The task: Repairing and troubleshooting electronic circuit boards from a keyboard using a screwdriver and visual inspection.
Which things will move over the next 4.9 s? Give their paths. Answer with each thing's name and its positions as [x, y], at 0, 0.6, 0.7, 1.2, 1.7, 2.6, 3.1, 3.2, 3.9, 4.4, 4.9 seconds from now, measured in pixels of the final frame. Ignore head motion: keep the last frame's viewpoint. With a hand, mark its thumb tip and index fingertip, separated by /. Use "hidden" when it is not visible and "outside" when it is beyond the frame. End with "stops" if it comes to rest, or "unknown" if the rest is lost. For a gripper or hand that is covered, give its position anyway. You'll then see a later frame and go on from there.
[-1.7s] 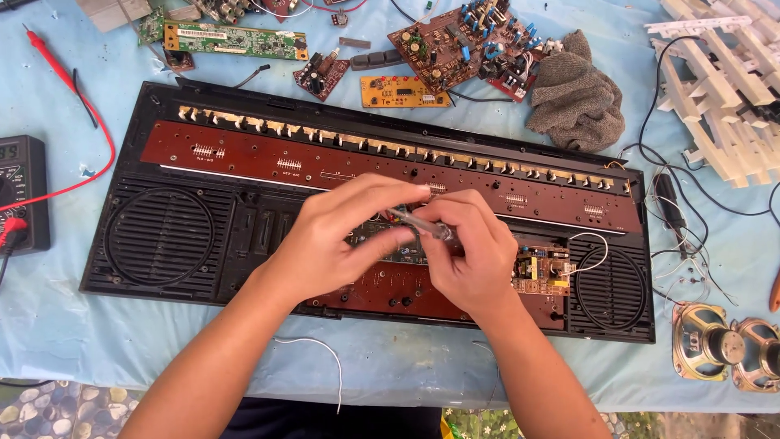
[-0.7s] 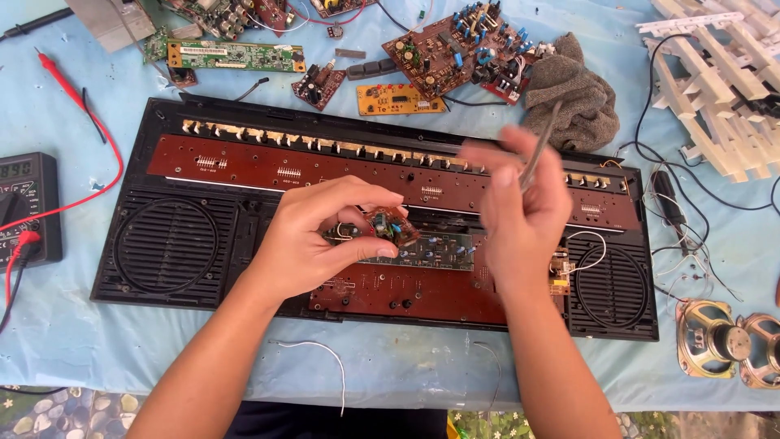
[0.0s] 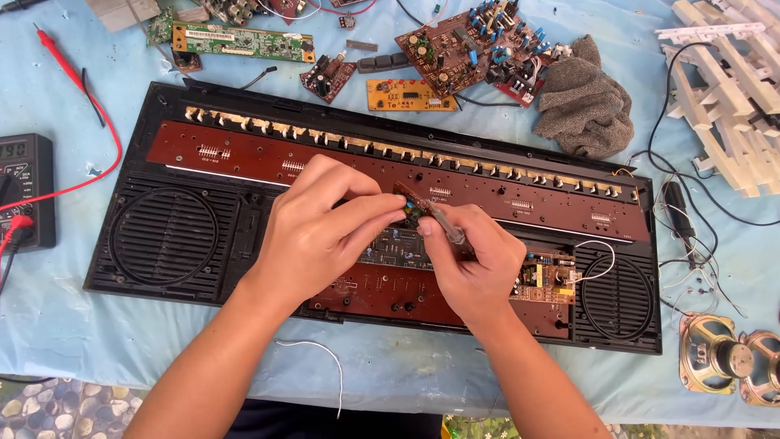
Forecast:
small brown circuit board: [412, 206] [404, 208] [405, 209] [406, 207] [465, 194] [442, 238] [430, 230] [427, 221] [338, 223] [315, 236] [313, 245]
clear-handled tester screwdriver: [448, 228] [425, 227] [426, 228] [422, 240] [513, 222] [474, 241] [468, 235] [468, 231] [403, 248] [374, 269] [361, 280]
left hand: [394, 214]/[397, 203] [382, 211]/[381, 205] [381, 208]/[380, 203] [353, 180]/[349, 179] [186, 58]/[179, 41] [420, 257]/[419, 226] [415, 251]/[428, 203] [415, 247]/[423, 205] [308, 206]/[355, 201] [291, 237]/[322, 216] [303, 251]/[322, 224]
right hand: [426, 223]/[434, 214] [424, 226]/[426, 208] [425, 230]/[425, 209] [428, 219]/[438, 208] [485, 209]/[488, 218] [431, 258]/[437, 217] [430, 245]/[447, 205] [448, 245]/[467, 194] [409, 247]/[415, 234] [381, 272]/[381, 253] [371, 289]/[353, 276]

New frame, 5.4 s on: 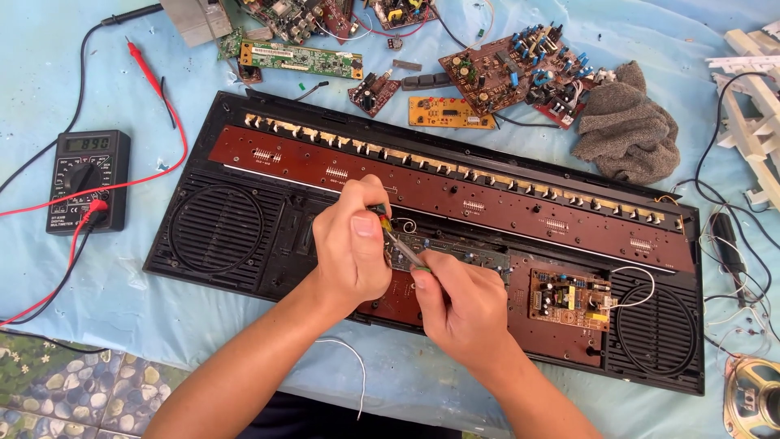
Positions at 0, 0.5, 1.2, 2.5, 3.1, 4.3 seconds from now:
small brown circuit board: [381, 219] [384, 204] hidden [395, 217] [369, 237] [368, 243]
clear-handled tester screwdriver: [417, 261] [413, 241] [463, 269] [468, 252] [417, 274] [411, 280]
left hand: [375, 213]/[392, 209] [373, 197]/[392, 203] [426, 212]/[437, 238] [380, 176]/[413, 194] [342, 227]/[372, 192] [345, 261]/[367, 203]
right hand: [418, 270]/[421, 265] [433, 263]/[422, 261] [447, 242]/[441, 240] [456, 254]/[465, 231] [434, 283]/[431, 272] [425, 295]/[427, 276]

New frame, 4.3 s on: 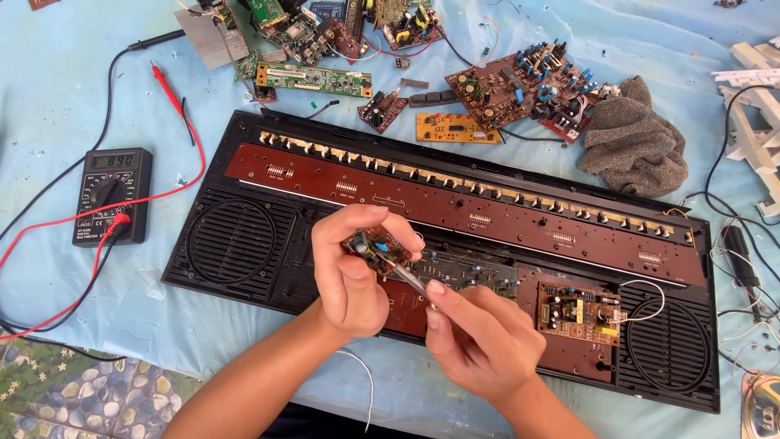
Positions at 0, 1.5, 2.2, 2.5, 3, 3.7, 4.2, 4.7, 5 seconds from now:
small brown circuit board: [378, 250] [452, 259] [428, 235] [418, 224] [402, 206] [403, 225] [415, 230] [399, 210] [413, 217]
clear-handled tester screwdriver: [422, 288] [488, 273] [515, 226] [557, 220] [481, 243] [462, 258] [497, 244] [488, 246] [503, 239]
left hand: [356, 267]/[378, 212] [440, 255]/[475, 233] [396, 208]/[412, 177] [395, 205]/[413, 174] [382, 200]/[401, 160] [405, 245]/[420, 189] [431, 260]/[422, 205] [416, 236]/[406, 188] [423, 243]/[418, 195]
right hand: [436, 303]/[437, 284] [462, 269]/[462, 254] [499, 229]/[498, 226] [509, 221]/[551, 169] [480, 254]/[482, 235] [475, 266]/[471, 250] [501, 250]/[529, 237] [503, 263]/[518, 246] [519, 255]/[542, 241]

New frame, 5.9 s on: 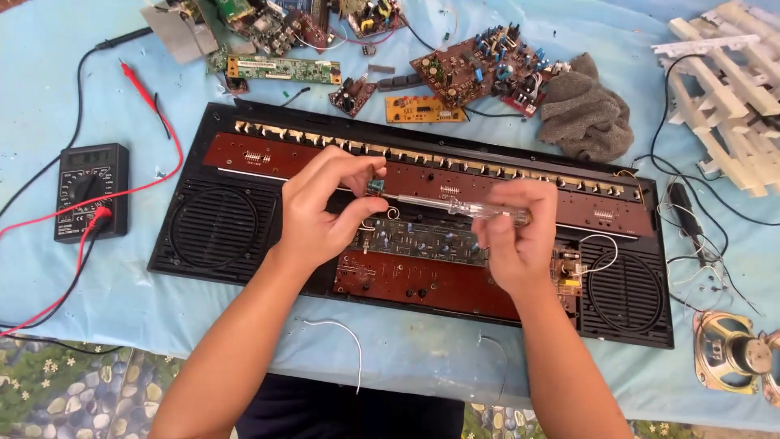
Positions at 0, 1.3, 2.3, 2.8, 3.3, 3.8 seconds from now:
small brown circuit board: [375, 185] [338, 192] [334, 174] [337, 171] [338, 178] [347, 177]
clear-handled tester screwdriver: [463, 209] [421, 228] [416, 220] [406, 218] [411, 219] [411, 227]
left hand: [394, 199]/[384, 158] [312, 197]/[353, 189] [321, 180]/[350, 174] [331, 168]/[347, 160] [316, 169]/[356, 172] [322, 162]/[359, 168]
right hand: [504, 215]/[487, 199] [459, 235]/[439, 228] [443, 234]/[429, 220] [437, 234]/[428, 218] [442, 233]/[426, 218] [420, 250]/[424, 229]

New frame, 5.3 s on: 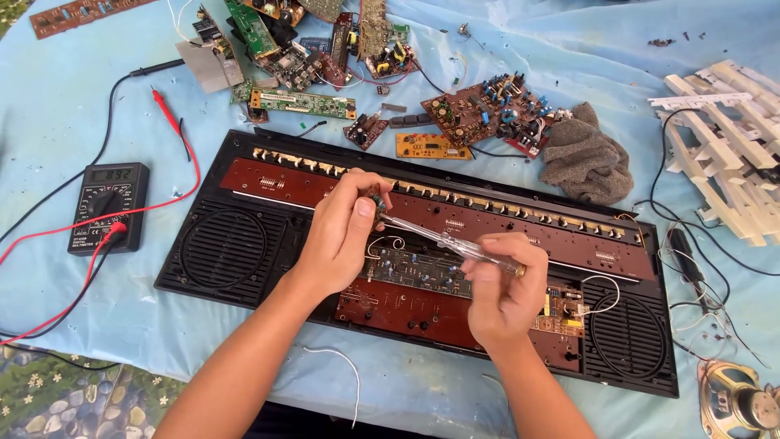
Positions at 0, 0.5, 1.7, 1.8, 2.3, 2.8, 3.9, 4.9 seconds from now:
small brown circuit board: [377, 205] [388, 216] [389, 227] [391, 230] [390, 225] [397, 229] [399, 239] [399, 215]
clear-handled tester screwdriver: [461, 246] [468, 256] [463, 271] [470, 271] [469, 259] [469, 272] [484, 272] [447, 279]
left hand: [362, 196]/[390, 191] [384, 210]/[401, 192] [382, 215]/[409, 208] [386, 216]/[410, 210] [393, 226]/[404, 212] [400, 242]/[402, 222] [390, 228]/[416, 227] [402, 230]/[408, 198]
right hand: [479, 259]/[490, 246] [521, 284]/[500, 258] [514, 308]/[490, 275] [520, 306]/[493, 276] [503, 278]/[496, 260] [487, 290]/[495, 275] [518, 286]/[514, 272] [448, 302]/[470, 291]

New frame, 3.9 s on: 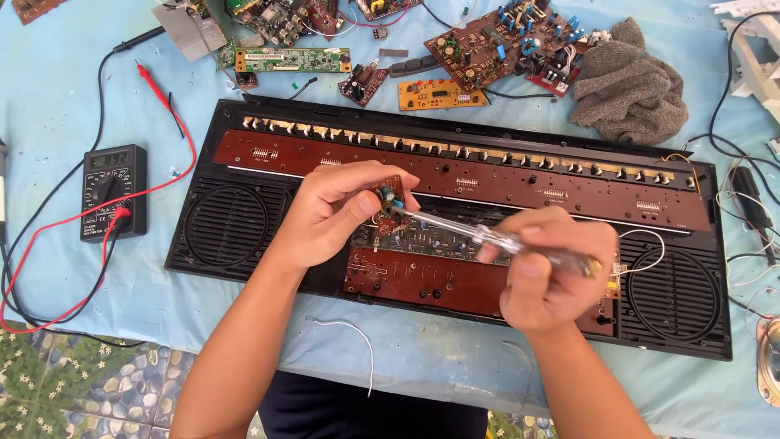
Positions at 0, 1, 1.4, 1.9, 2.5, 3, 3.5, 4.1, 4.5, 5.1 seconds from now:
small brown circuit board: [390, 205] [393, 174] [393, 194] [397, 188] [399, 190] [399, 189] [364, 153] [288, 109] [289, 111] [341, 148]
clear-handled tester screwdriver: [494, 238] [452, 245] [485, 239] [474, 242] [468, 250] [468, 256] [443, 195] [341, 113] [375, 84] [521, 153]
left hand: [376, 193]/[412, 188] [398, 191]/[400, 152] [395, 207]/[408, 175] [400, 204]/[407, 173] [402, 205]/[411, 174] [401, 204]/[410, 174] [371, 166]/[373, 137] [288, 106]/[293, 81] [285, 106]/[291, 83] [318, 144]/[350, 108]
right hand: [535, 254]/[532, 235] [455, 271]/[479, 259] [515, 264]/[517, 240] [501, 261]/[507, 242] [476, 279]/[493, 256] [474, 286]/[495, 263] [455, 212]/[475, 189] [351, 125]/[360, 102] [397, 83]/[401, 65] [525, 163]/[547, 142]

